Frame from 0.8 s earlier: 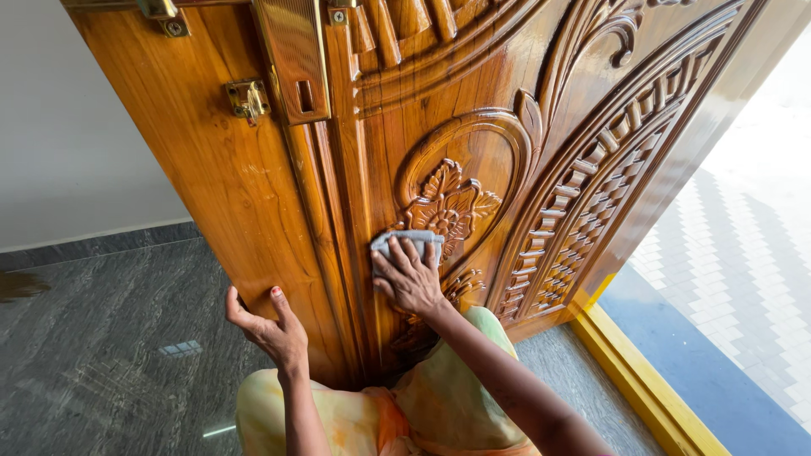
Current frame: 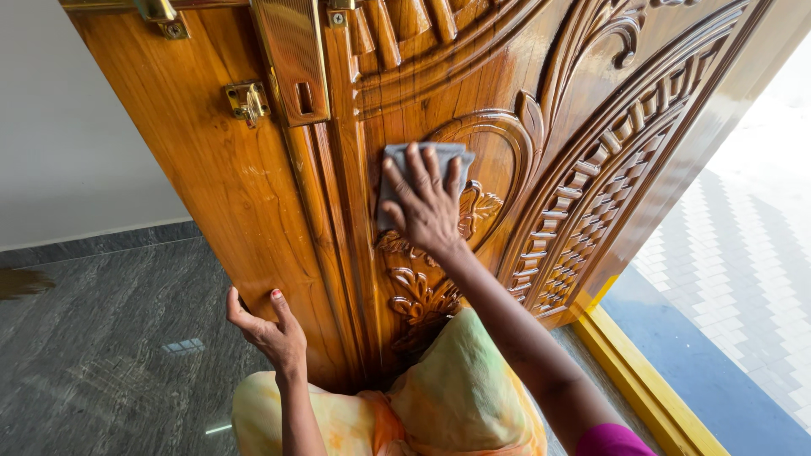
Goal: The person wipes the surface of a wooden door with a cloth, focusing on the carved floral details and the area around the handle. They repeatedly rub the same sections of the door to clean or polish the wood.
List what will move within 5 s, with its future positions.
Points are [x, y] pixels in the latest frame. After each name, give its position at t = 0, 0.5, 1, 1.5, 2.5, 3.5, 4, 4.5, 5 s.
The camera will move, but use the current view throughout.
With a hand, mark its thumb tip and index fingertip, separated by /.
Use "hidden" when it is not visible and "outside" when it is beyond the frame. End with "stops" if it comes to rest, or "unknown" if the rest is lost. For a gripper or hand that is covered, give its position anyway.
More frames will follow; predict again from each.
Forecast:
grey cloth: [424, 177] [444, 236] [457, 164] [486, 196] [514, 198] [488, 189] [408, 264] [443, 297] [403, 298]
left hand: [276, 292]/[233, 289] [274, 290]/[231, 288] [276, 292]/[232, 289] [276, 293]/[233, 287] [277, 293]/[232, 287] [279, 295]/[229, 288] [281, 298]/[235, 292] [413, 286]/[395, 269] [384, 285]/[375, 280]
right hand: [383, 204]/[388, 160] [422, 253]/[435, 221] [435, 176]/[463, 139] [470, 204]/[496, 173] [512, 190]/[544, 169] [476, 201]/[505, 167] [392, 293]/[384, 264] [449, 268]/[423, 254] [440, 295]/[411, 272]

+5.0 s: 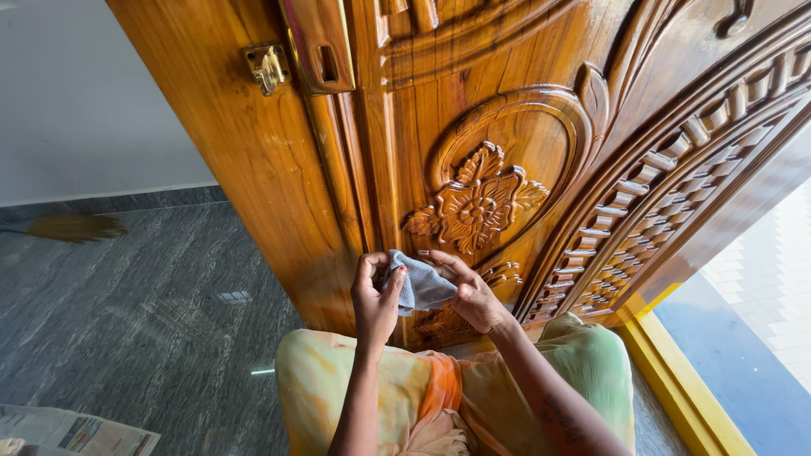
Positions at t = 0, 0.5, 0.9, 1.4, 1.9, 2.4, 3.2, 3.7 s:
grey cloth: [419, 284] [456, 279] [460, 287] [419, 286] [439, 282] [437, 292] [471, 310] [451, 282]
left hand: [401, 267]/[393, 261] [408, 268]/[404, 251] [448, 284]/[439, 261] [429, 277]/[419, 271] [437, 293]/[428, 258] [428, 281]/[421, 261] [457, 306]/[446, 281] [421, 279]/[410, 269]
right hand: [458, 286]/[432, 257] [478, 257]/[470, 252] [484, 263]/[479, 258] [467, 256]/[468, 251] [441, 277]/[441, 266] [448, 282]/[441, 275] [483, 284]/[475, 269] [468, 270]/[463, 258]

